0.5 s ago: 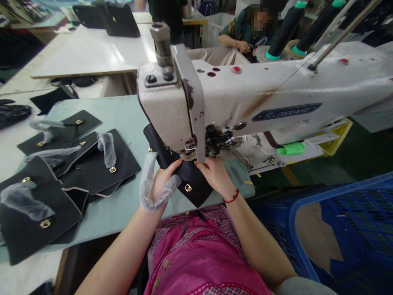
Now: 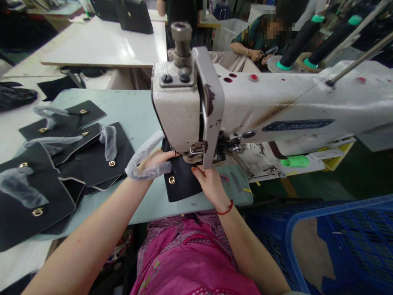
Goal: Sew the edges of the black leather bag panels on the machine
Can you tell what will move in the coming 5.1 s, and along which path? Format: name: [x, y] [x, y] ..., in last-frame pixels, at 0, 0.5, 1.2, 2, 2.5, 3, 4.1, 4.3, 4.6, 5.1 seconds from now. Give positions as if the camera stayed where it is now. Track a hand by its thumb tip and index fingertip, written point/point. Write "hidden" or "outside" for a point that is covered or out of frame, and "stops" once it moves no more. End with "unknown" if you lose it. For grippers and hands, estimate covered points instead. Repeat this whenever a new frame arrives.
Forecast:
black leather bag panel with wrapped handle: [182, 170] [177, 163] [176, 169] [175, 170] [175, 166] [169, 158] [158, 166] [156, 167] [156, 167] [154, 160]
right hand: [193, 168]/[195, 178] [189, 179]/[191, 186] [192, 186]/[186, 188] [194, 183]/[191, 193] [194, 177]/[192, 188] [195, 181]/[190, 188] [190, 192]/[190, 200] [191, 192]/[191, 200] [197, 177]/[190, 178] [184, 167]/[181, 178]

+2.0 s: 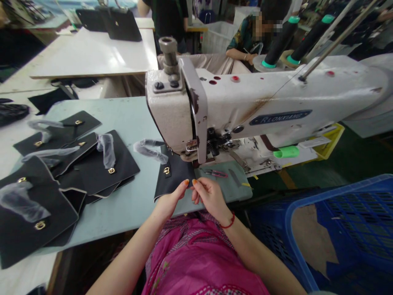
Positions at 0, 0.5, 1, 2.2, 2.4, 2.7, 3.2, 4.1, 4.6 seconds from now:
black leather bag panel with wrapped handle: [174, 170] [175, 167] [168, 160] [158, 169] [156, 170] [156, 169] [153, 163] [152, 185] [155, 187]
left hand: [185, 184]/[183, 193] [186, 178]/[185, 189] [185, 166]/[181, 177] unknown
right hand: [194, 181]/[192, 191] [193, 176]/[192, 186] [195, 179]/[191, 187] [192, 192]/[192, 199] [192, 192]/[193, 199] [197, 175]/[190, 177] [183, 167]/[182, 178] [189, 166]/[190, 178] [189, 165]/[194, 178]

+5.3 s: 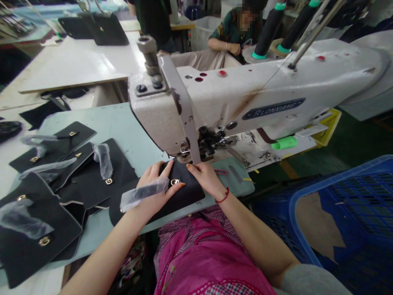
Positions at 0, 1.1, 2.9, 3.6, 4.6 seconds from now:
black leather bag panel with wrapped handle: [157, 193] [152, 189] [156, 170] hidden [152, 197]
left hand: [181, 183]/[173, 161] [174, 182]/[171, 175] [163, 160]/[156, 169] unknown
right hand: [188, 165]/[197, 177] [190, 168]/[198, 180] [188, 161]/[185, 173] [195, 178]/[192, 189] [197, 193]/[199, 204]

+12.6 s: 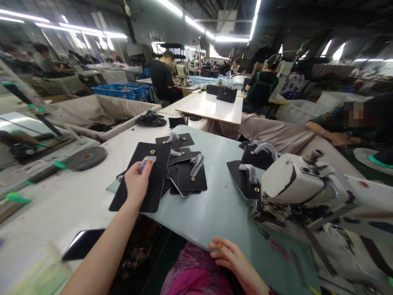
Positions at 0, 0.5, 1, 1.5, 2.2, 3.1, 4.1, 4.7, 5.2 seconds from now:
black leather bag panel with wrapped handle: [142, 176] [207, 243] [232, 250] [229, 236] [237, 254] [226, 269] [237, 290] [239, 288] [252, 255]
right hand: [221, 243]/[214, 241] [258, 236]/[242, 234] [264, 245]/[252, 248] [214, 272]/[211, 240] [254, 283]/[239, 272] [250, 249]/[248, 256] [260, 267]/[257, 276] [262, 271]/[259, 279] [232, 244]/[227, 247]

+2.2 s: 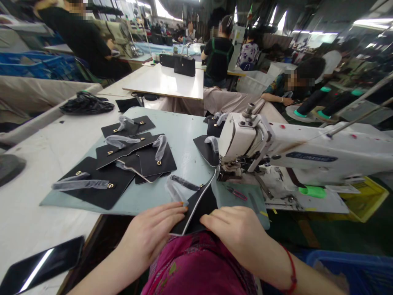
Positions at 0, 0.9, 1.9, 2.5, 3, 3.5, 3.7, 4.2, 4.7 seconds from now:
black leather bag panel with wrapped handle: [198, 211] [193, 225] [202, 237] [204, 234] [210, 207] [183, 180] [197, 194] [197, 199] [208, 165]
left hand: [171, 230]/[187, 217] [168, 197]/[173, 190] [180, 198]/[185, 198] [180, 196]/[184, 199] [183, 205]/[190, 206] [182, 206]/[193, 194] [207, 224]/[214, 219] [190, 213]/[193, 215] [209, 173]/[207, 171]
right hand: [211, 226]/[200, 223] [213, 203]/[213, 208] [221, 213]/[221, 219] [223, 214]/[222, 221] [192, 205]/[191, 209] [224, 202]/[219, 193] [210, 210]/[202, 212] [205, 213]/[197, 218] [218, 181]/[214, 190]

